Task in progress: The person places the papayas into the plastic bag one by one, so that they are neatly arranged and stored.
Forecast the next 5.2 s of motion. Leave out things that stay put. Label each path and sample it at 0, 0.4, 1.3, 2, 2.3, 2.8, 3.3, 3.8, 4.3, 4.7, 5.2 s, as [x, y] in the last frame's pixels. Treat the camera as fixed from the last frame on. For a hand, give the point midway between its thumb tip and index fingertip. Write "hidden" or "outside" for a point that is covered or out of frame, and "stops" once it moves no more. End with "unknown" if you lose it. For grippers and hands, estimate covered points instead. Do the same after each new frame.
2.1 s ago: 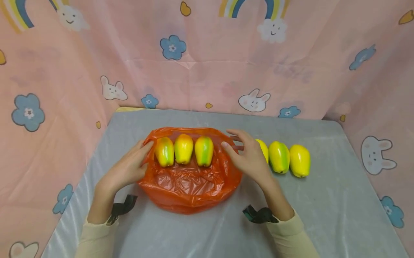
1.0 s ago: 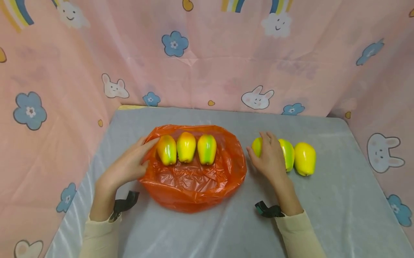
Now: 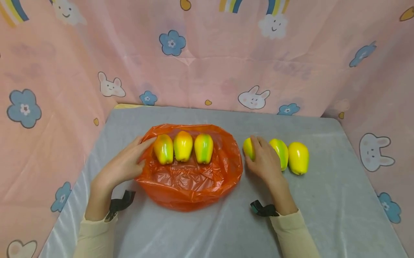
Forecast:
yellow papaya: [252, 150] [250, 149] [250, 146] [252, 142] [250, 141] [239, 140] [223, 145] [209, 149] [196, 154] [184, 158] [174, 166]
right hand: [254, 145] [252, 146] [253, 140] [257, 136] [256, 135] [246, 134] [230, 139] [215, 142] [201, 148] [190, 152] [179, 158]

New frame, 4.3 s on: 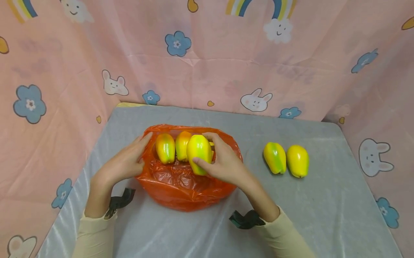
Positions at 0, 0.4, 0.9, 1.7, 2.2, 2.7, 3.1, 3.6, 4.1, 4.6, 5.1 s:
yellow papaya: [199, 154] [187, 158] [177, 165] [167, 172] [167, 175] stops
right hand: [203, 148] [193, 152] [182, 158] [173, 166] [173, 169] [171, 172] [171, 171] [178, 166] [191, 161] [205, 158] [217, 158]

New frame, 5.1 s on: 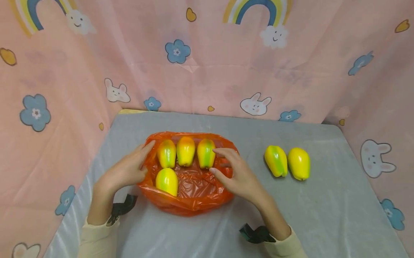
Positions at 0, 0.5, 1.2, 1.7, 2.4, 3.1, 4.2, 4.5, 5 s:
right hand: [218, 161] [237, 155] [258, 150] [266, 149] [274, 149] [276, 154] stops

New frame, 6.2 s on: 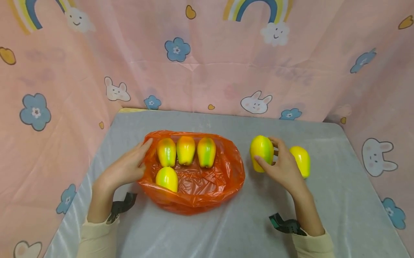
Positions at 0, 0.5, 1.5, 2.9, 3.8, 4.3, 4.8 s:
yellow papaya with green stripe: [261, 153] [258, 152] [232, 154] [202, 165] [189, 175] [186, 178] [187, 178]
right hand: [267, 147] [263, 146] [239, 149] [209, 159] [196, 168] [192, 171] [192, 172]

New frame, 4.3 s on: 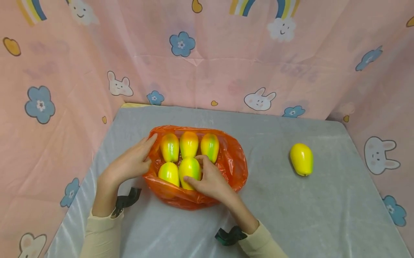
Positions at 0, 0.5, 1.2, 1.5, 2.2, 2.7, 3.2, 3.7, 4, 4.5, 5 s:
right hand: [196, 167] [196, 168] [196, 168] [199, 167] [206, 164] [217, 160] [234, 152] [256, 144] [264, 143] [280, 140] [288, 140]

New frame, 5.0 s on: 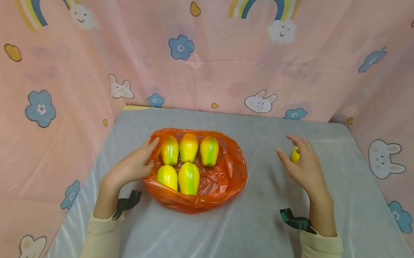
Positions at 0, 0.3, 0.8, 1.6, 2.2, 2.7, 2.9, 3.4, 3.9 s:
yellow papaya: [296, 156] [296, 156] [296, 156] [302, 162] [305, 166] [296, 159] [292, 158] [284, 156] [272, 155]
right hand: [288, 143] [294, 144] [302, 147] [306, 153] [309, 157] [299, 152] [296, 149] [286, 145] [275, 144]

